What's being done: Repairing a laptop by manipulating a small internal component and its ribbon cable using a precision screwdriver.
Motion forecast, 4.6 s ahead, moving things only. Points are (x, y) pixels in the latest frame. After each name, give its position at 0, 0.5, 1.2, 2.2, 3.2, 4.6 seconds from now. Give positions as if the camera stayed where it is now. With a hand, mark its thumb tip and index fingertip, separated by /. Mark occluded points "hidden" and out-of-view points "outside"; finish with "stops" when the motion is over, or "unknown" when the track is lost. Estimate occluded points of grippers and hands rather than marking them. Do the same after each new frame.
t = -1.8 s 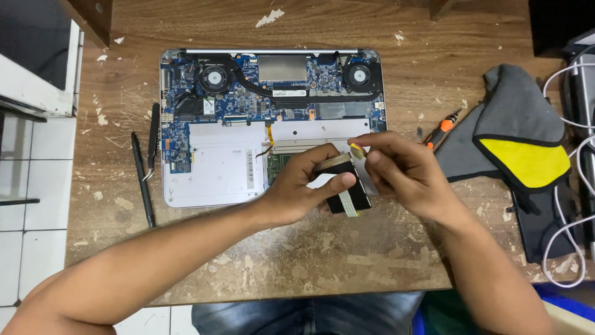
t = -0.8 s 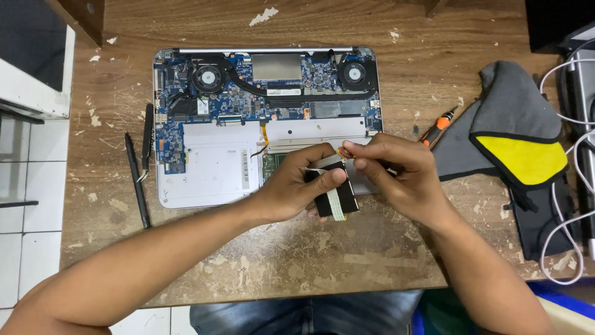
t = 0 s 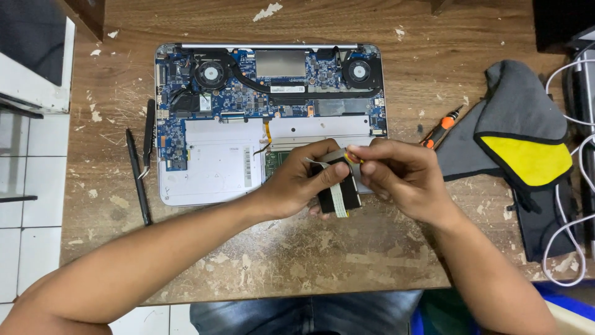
yellow pry tool with round metal tip: (352, 156) (356, 149) (355, 153) (355, 153) (361, 144) (355, 147)
left hand: (346, 163)/(347, 176) (348, 164)/(350, 169) (353, 165)/(359, 157) (351, 167)/(362, 162) (354, 165)/(364, 162) (349, 162)/(357, 158)
right hand: (364, 166)/(351, 152) (372, 156)/(356, 138) (371, 161)/(354, 151) (371, 160)/(354, 149) (375, 151)/(360, 139) (370, 154)/(357, 146)

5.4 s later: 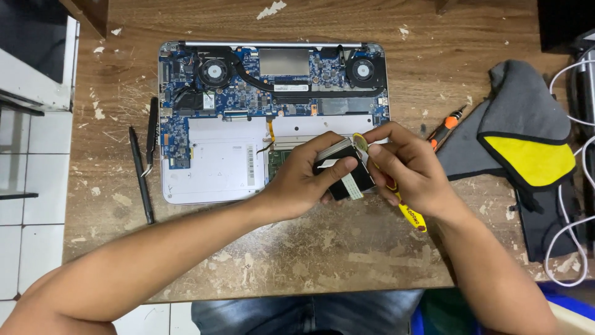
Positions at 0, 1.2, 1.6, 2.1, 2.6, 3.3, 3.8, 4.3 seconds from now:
right hand: (376, 150)/(363, 143) (375, 149)/(361, 143) (375, 150)/(360, 143) (366, 151)/(362, 136) (368, 148)/(363, 143) (371, 159)/(366, 155) (364, 152)/(365, 153) (363, 155)/(360, 149)

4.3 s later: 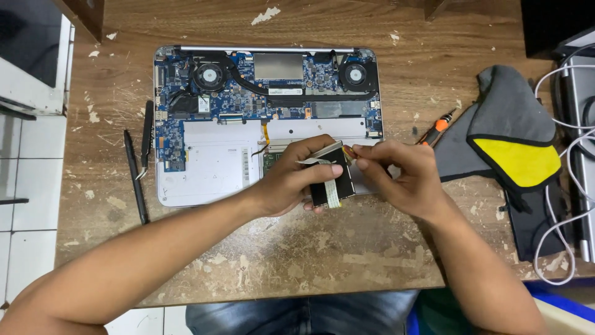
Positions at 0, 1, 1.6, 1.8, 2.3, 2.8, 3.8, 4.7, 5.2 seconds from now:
black drive with white ribbon cable: (329, 176) (327, 161) (332, 169) (330, 165) (332, 166) (336, 173) (334, 167) (328, 159) (330, 161)
left hand: (340, 170)/(349, 162) (338, 156)/(334, 138) (347, 170)/(343, 149) (344, 166)/(341, 146) (342, 164)/(339, 148) (348, 176)/(346, 161) (342, 164)/(340, 156) (340, 152)/(339, 149) (337, 155)/(336, 152)
right hand: (357, 157)/(354, 151) (366, 169)/(358, 162) (355, 155)/(354, 152) (362, 158)/(359, 156) stops

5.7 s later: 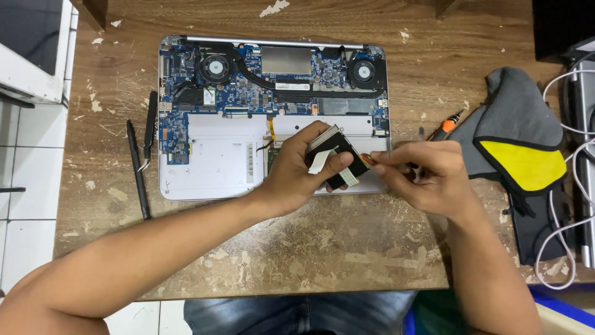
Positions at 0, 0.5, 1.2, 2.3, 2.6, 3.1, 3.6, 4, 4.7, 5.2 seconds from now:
black drive with white ribbon cable: (337, 159) (338, 160) (343, 170) (341, 164) (340, 161) (341, 163) (338, 160) (339, 160) (342, 167) (344, 173)
left hand: (345, 152)/(343, 149) (349, 156)/(346, 151) (358, 168)/(353, 158) (354, 164)/(349, 154) (353, 160)/(349, 154) (351, 159)/(348, 153) (348, 155)/(347, 151) (350, 157)/(349, 152) (356, 163)/(355, 157) (359, 173)/(357, 161)

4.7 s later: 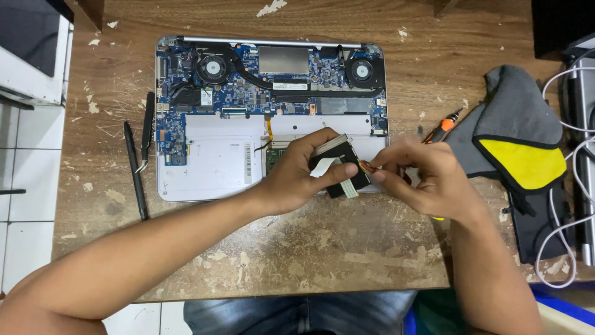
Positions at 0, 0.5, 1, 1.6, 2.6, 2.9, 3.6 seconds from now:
left hand: (354, 163)/(353, 157) (357, 172)/(355, 161) (362, 175)/(359, 161) (360, 180)/(358, 166) (353, 164)/(349, 153) (350, 158)/(348, 153) (348, 159)/(341, 151)

